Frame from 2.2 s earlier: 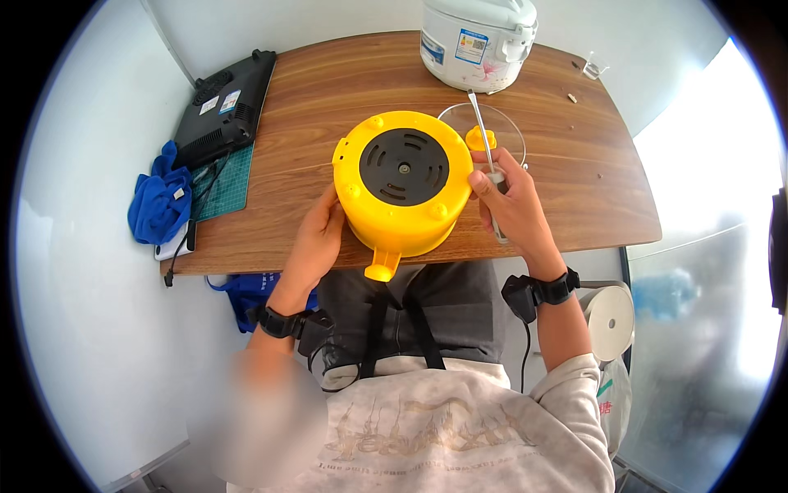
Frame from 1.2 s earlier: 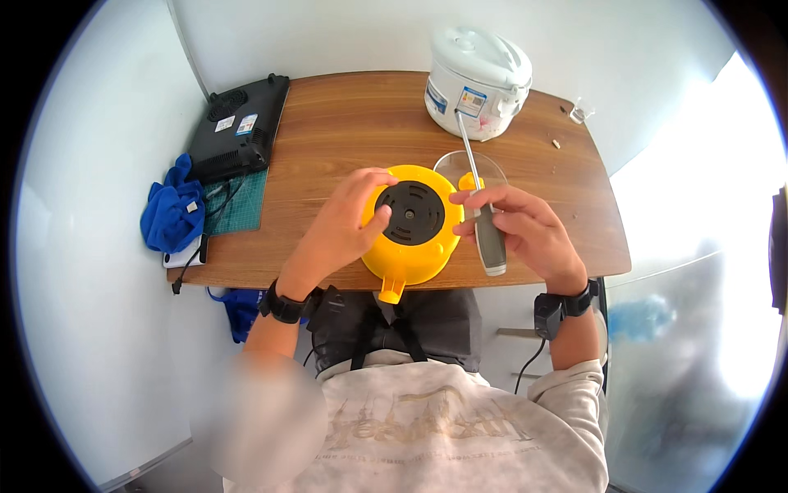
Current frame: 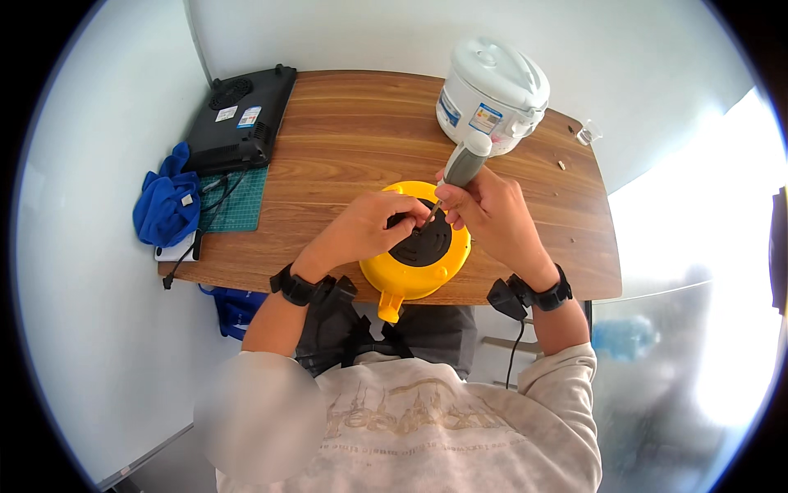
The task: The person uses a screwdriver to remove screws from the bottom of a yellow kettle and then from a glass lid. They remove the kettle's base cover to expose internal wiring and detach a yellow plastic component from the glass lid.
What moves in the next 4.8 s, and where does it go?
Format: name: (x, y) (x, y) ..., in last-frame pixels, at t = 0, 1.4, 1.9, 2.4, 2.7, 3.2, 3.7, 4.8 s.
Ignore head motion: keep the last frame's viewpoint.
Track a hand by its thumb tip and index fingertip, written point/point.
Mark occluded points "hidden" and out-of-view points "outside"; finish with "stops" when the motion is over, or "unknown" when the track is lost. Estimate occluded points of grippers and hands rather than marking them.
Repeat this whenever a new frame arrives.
gray-handled screwdriver: (452, 180) (451, 183) (439, 193) (440, 187) (436, 180) (431, 179) (438, 182) (441, 178)
right hand: (437, 190)/(449, 191) (435, 181)/(469, 159) (433, 187)/(440, 153) (438, 177)/(453, 137) (437, 174)/(450, 129) (428, 176)/(441, 127) (433, 185)/(444, 131) (434, 176)/(448, 129)

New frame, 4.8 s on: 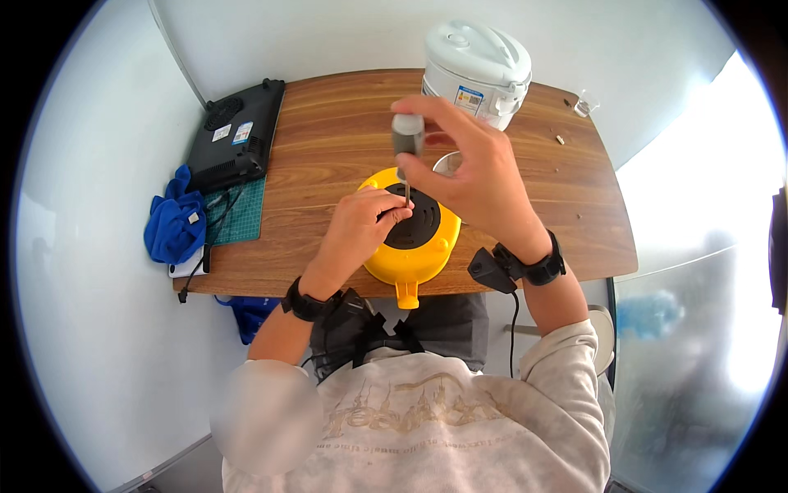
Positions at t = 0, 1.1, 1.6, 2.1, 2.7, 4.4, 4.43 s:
left hand: (409, 215)/(405, 205) (399, 208)/(404, 201) (402, 210)/(408, 205) (403, 212)/(405, 209) (407, 209)/(412, 203) (393, 208)/(400, 204) (393, 208)/(400, 204)
right hand: (403, 163)/(405, 114) (406, 149)/(405, 117) (404, 154)/(406, 124) (397, 160)/(398, 136) (400, 162)/(408, 135) (399, 170)/(394, 140) (399, 168)/(394, 139)

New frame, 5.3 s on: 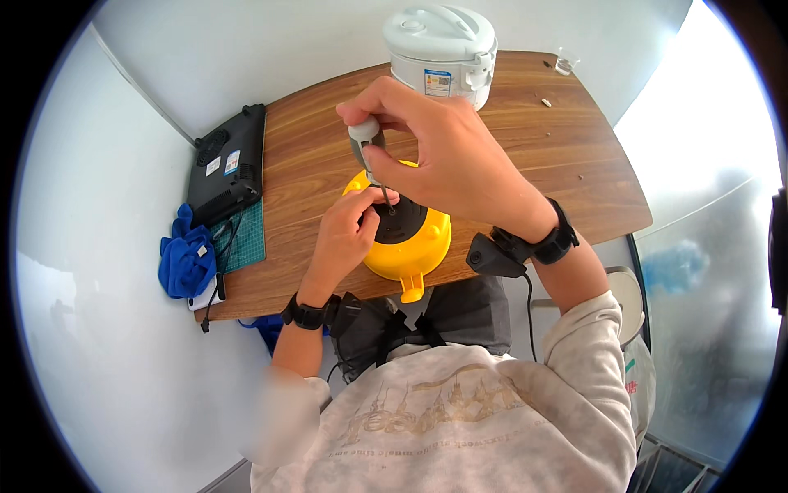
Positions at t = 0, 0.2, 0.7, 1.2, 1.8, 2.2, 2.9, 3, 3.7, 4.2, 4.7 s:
right hand: (357, 164)/(359, 118) (371, 148)/(371, 113) (364, 150)/(359, 123) (369, 159)/(359, 130) (369, 159)/(360, 126) (371, 160)/(359, 132) (374, 152)/(371, 131) (374, 151)/(371, 132) (370, 171)/(365, 136) (374, 159)/(370, 133) (371, 165)/(361, 137)

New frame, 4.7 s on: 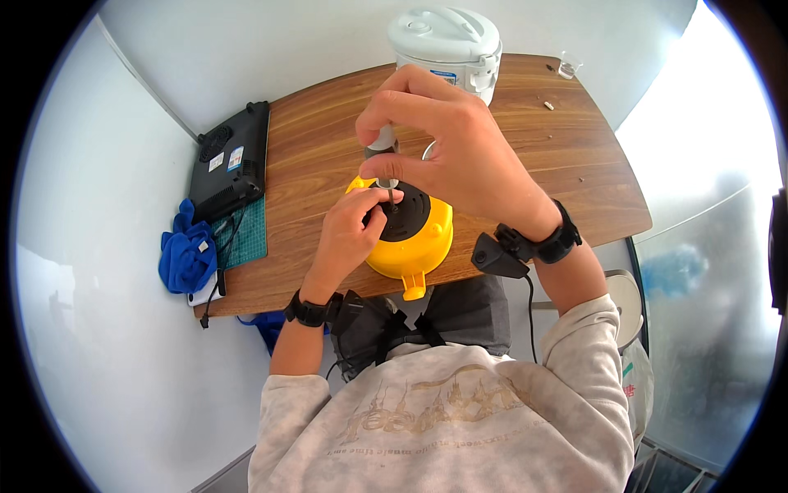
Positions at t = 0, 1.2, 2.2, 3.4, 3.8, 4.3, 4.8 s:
right hand: (378, 161)/(369, 134) (389, 156)/(377, 121) (387, 160)/(367, 122) (393, 156)/(374, 126) (394, 154)/(377, 120) (389, 154)/(379, 119) (400, 157)/(378, 120)

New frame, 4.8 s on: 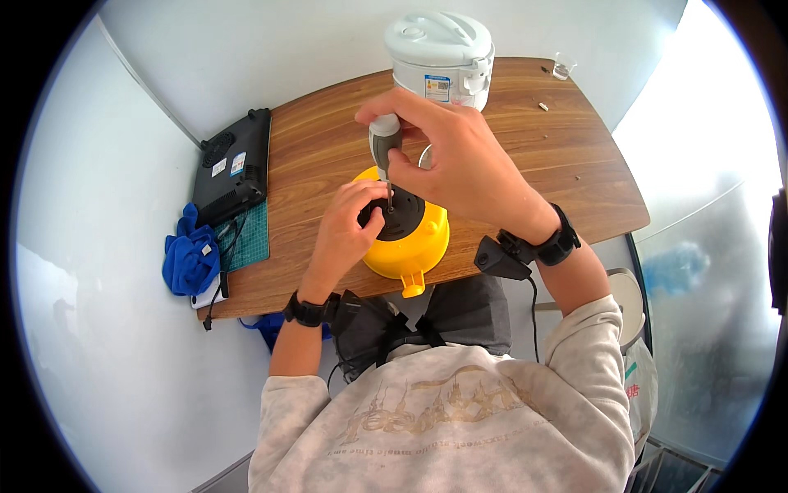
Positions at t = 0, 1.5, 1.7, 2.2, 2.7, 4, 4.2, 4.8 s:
gray-handled screwdriver: (387, 160) (438, 156) (436, 156) (439, 157) stops
right hand: (395, 156)/(373, 121) (452, 142)/(436, 102) (449, 143)/(434, 103) (454, 144)/(437, 104) (462, 145)/(441, 106) stops

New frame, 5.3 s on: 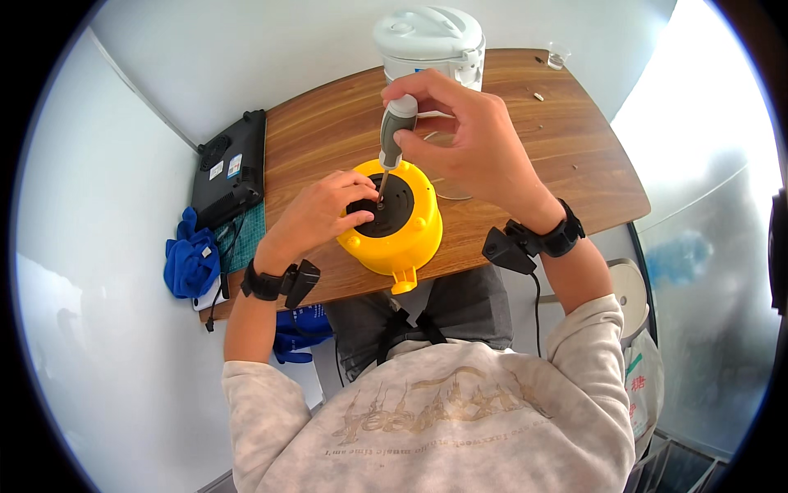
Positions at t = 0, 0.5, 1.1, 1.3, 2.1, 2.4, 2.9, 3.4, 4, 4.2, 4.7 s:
gray-handled screwdriver: (392, 150) (380, 154) (372, 158) (369, 158) (351, 161) (351, 159) (350, 156) (351, 158) (352, 155) (358, 154) (360, 151)
small metal screw: (379, 206) (375, 207) (373, 209) (372, 209) (365, 209) stops
left hand: (368, 218)/(372, 201) (369, 219)/(373, 204) (370, 218)/(377, 201) (370, 217)/(377, 201) (376, 206)/(377, 191) (378, 188)/(383, 181) (383, 185)/(376, 179) (380, 191)/(383, 183) (386, 193)/(373, 182) (387, 192)/(379, 185) (381, 193)/(378, 189)
right hand: (406, 135)/(392, 99) (377, 143)/(380, 105) (368, 150)/(366, 108) (365, 150)/(359, 108) (355, 149)/(338, 126) (338, 153)/(333, 119) (333, 145)/(331, 114) (345, 150)/(332, 126) (338, 153)/(350, 107) (353, 148)/(340, 106) (352, 151)/(346, 109)

